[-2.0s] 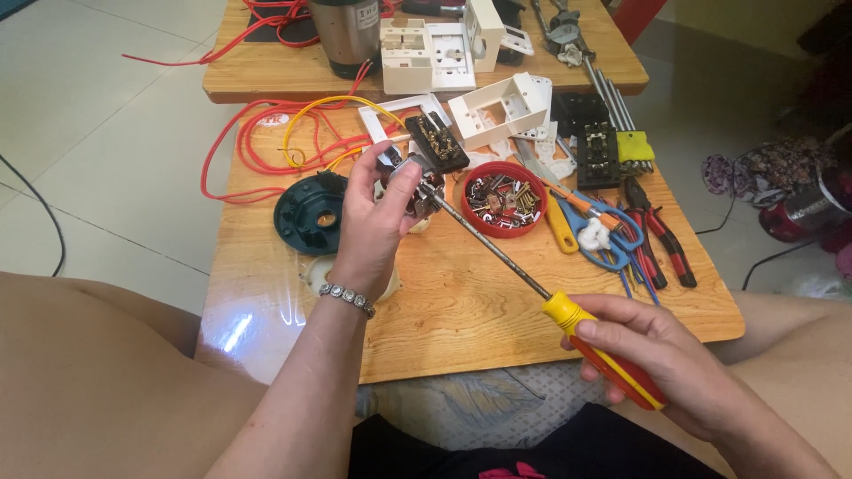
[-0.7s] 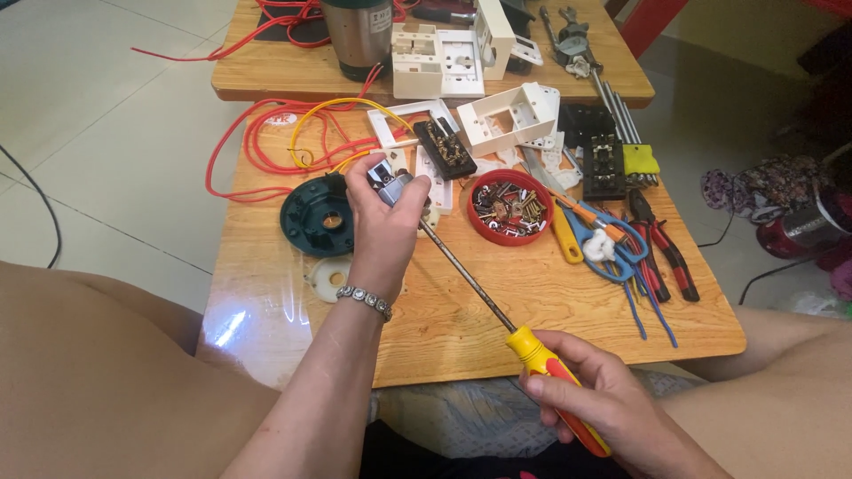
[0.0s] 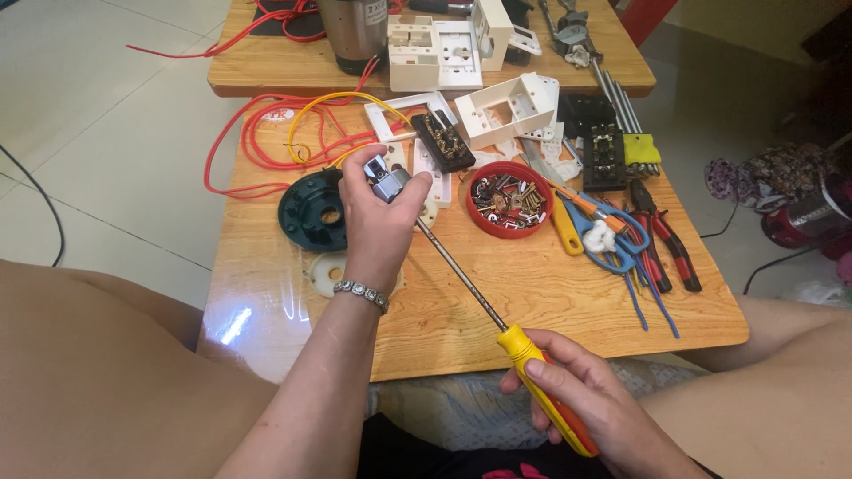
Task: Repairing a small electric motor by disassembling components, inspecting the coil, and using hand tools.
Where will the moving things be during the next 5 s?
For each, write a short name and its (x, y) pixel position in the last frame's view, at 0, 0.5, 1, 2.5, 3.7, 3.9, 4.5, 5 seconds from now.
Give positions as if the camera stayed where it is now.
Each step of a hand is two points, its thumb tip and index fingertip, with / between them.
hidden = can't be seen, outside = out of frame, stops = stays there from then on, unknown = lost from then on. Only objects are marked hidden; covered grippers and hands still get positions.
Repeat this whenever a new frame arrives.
left hand: (425, 180)/(384, 147) (376, 164)/(394, 136) (384, 167)/(389, 141) (346, 153)/(383, 149) (332, 153)/(370, 146) (330, 147)/(372, 145) (348, 158)/(380, 132) (380, 161)/(384, 133)
right hand: (536, 363)/(513, 338) (545, 360)/(519, 334) (527, 384)/(521, 328) (518, 380)/(503, 357) (529, 356)/(499, 360) (534, 348)/(499, 354) (539, 346)/(494, 355) (540, 352)/(507, 339)

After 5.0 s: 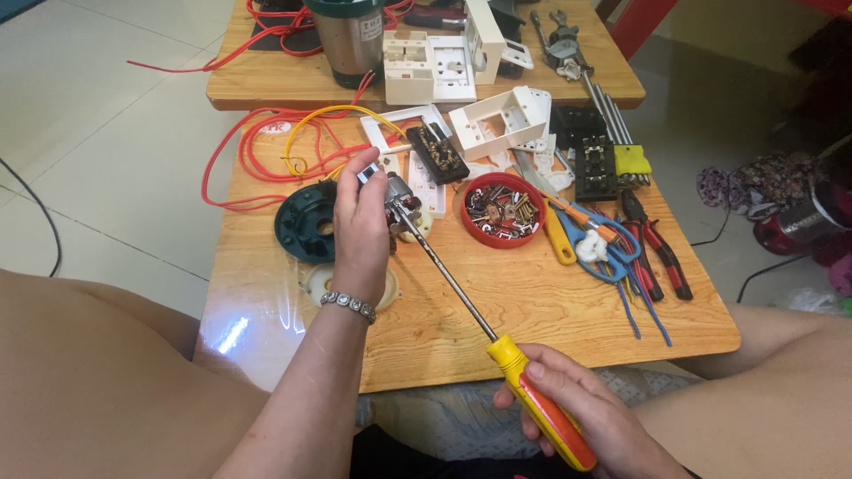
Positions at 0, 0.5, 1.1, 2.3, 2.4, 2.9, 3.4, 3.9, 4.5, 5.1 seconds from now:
small metal electric motor: (397, 198) (395, 201) (391, 203) (390, 201) (390, 202) (390, 200) (383, 193) (382, 192) (380, 194) (374, 198)
left hand: (378, 177)/(381, 150) (380, 186)/(380, 158) (371, 189)/(378, 161) (369, 188)/(378, 161) (369, 189)/(378, 164) (367, 187)/(374, 160) (347, 171)/(371, 151) (335, 161)/(377, 155) (327, 158)/(376, 166) (323, 161)/(369, 169)
right hand: (537, 366)/(505, 352) (535, 370)/(509, 354) (516, 397)/(499, 367) (513, 391)/(498, 366) (515, 382)/(495, 364) (520, 370)/(495, 366) (518, 369)/(498, 365) (538, 362)/(501, 367) (528, 376)/(503, 356) (523, 376)/(484, 388)

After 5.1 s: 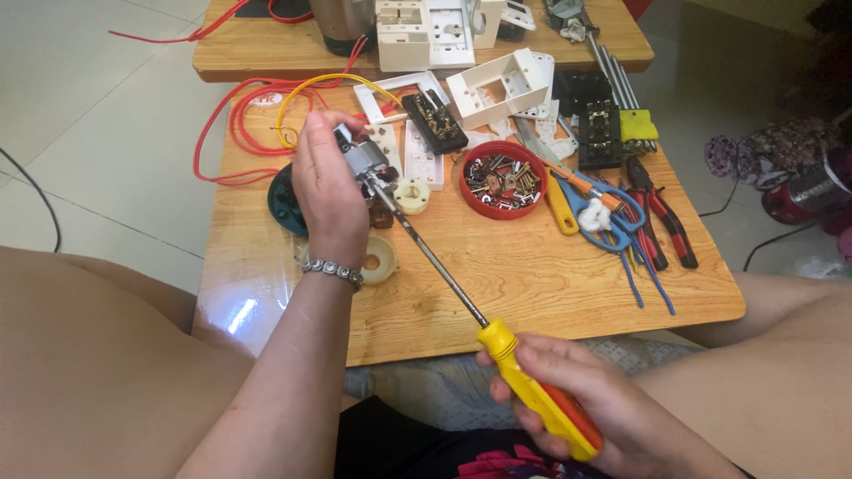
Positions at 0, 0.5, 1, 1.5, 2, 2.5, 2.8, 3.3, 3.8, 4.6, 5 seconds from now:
small metal electric motor: (366, 162) (365, 163) (365, 162) (367, 165) (376, 169) (371, 168) (374, 166) (382, 173) (387, 174) (382, 171) (389, 174)
long screwdriver with yellow and red handle: (493, 333) (493, 335) (492, 320) (491, 323) (505, 317) (493, 338) (503, 330) (502, 335) (499, 337) (499, 334) (506, 340)
left hand: (310, 122)/(361, 132) (306, 123)/(361, 129) (306, 120)/(362, 130) (309, 129)/(360, 131) (326, 131)/(371, 137) (320, 130)/(368, 132) (323, 130)/(369, 131) (333, 131)/(380, 139) (335, 131)/(383, 139) (333, 134)/(378, 140) (339, 134)/(385, 144)
right hand: (522, 347)/(482, 360) (526, 339)/(486, 366) (512, 351)/(494, 325) (534, 325)/(475, 346) (523, 336)/(504, 338) (510, 369)/(493, 356) (538, 328)/(488, 355) (521, 326)/(476, 337) (506, 337)/(482, 349) (517, 336)/(494, 361) (502, 353)/(498, 368)

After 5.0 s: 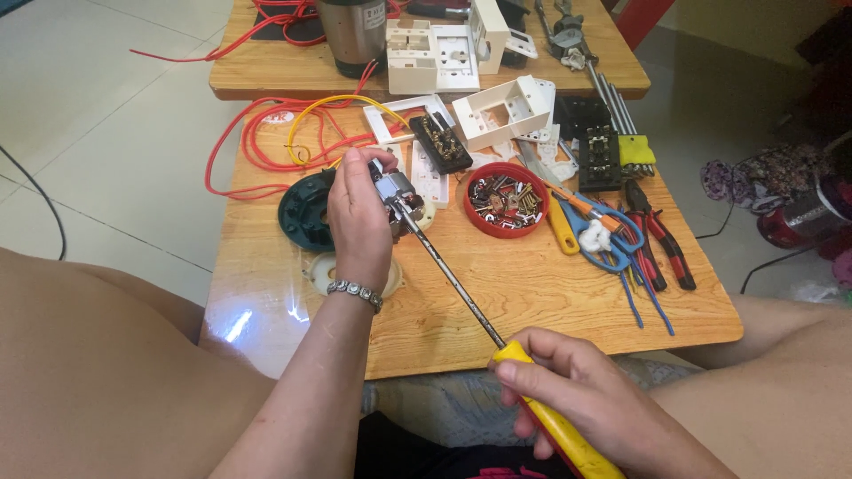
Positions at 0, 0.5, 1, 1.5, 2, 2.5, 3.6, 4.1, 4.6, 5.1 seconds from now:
small metal electric motor: (395, 192) (421, 196) (463, 217) (470, 218) (491, 218) (496, 223) (491, 225) (489, 226) stops
long screwdriver with yellow and red handle: (509, 353) (542, 279) (509, 245) (511, 240) (539, 227) (541, 233) (535, 233) (532, 234) stops
left hand: (349, 154)/(393, 163) (398, 156)/(408, 146) (451, 175)/(450, 164) (455, 180)/(461, 168) (499, 181)/(495, 177) (496, 189)/(495, 184) (489, 191)/(486, 184) (488, 192)/(485, 188) stops
right hand: (505, 366)/(501, 381) (526, 286)/(508, 295) (495, 214)/(489, 242) (496, 210)/(487, 224) (497, 214)/(502, 221) (498, 229)/(503, 232) (494, 230)/(499, 234) (491, 231)/(494, 235) (489, 238)/(494, 239) (490, 238)/(497, 242)

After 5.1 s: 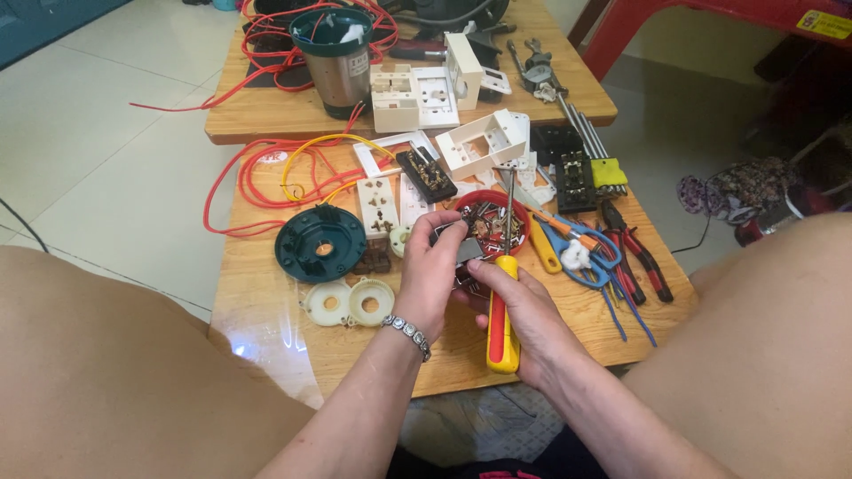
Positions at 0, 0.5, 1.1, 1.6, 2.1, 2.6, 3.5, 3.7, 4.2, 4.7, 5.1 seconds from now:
left hand: (466, 222)/(466, 216) (464, 229)/(462, 223) (453, 232)/(452, 225) (453, 232)/(451, 226) (453, 232)/(451, 226) (451, 231)/(449, 227) (449, 230)/(447, 227) (452, 231)/(451, 227) (453, 232)/(452, 228) (456, 232)/(454, 228) (461, 232)/(458, 227)

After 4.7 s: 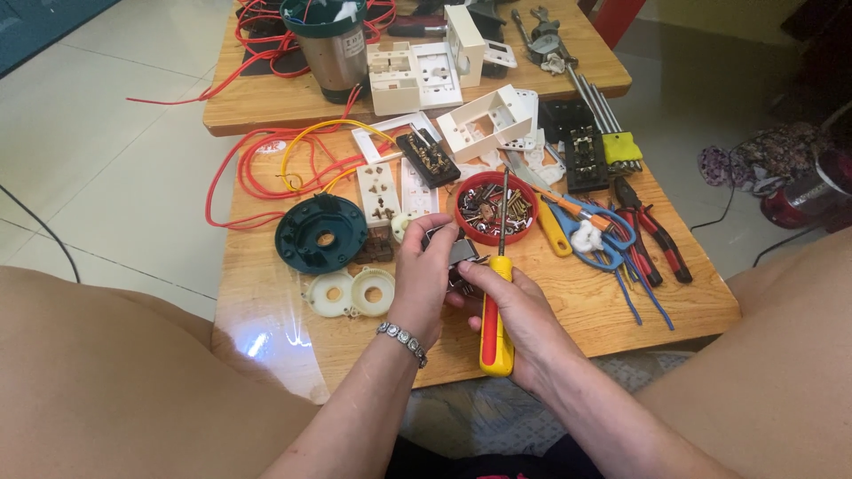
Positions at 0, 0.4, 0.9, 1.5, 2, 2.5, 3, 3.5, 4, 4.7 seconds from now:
small metal electric motor: (461, 254) (461, 256) (462, 255) (460, 253) (426, 238) (381, 219) (381, 219) (385, 218) (394, 219) (402, 223)
long screwdriver with yellow and red handle: (501, 261) (501, 261) (502, 261) (505, 258) (500, 245) (508, 359) stops
left hand: (454, 224)/(453, 219) (459, 223)/(457, 218) (452, 224)/(452, 221) (452, 222)/(447, 219) (407, 191)/(421, 208) (338, 188)/(379, 192) (344, 182)/(359, 184) (354, 182)/(367, 183) (362, 182)/(377, 189) (396, 187)/(386, 188)
right hand: (462, 263)/(472, 268) (460, 262)/(470, 268) (462, 264)/(472, 270) (455, 264)/(475, 266) (473, 266)/(478, 246) (513, 394)/(502, 350) (511, 375)/(505, 346) (520, 366)/(503, 360) (517, 389)/(510, 350) (525, 381)/(516, 356)

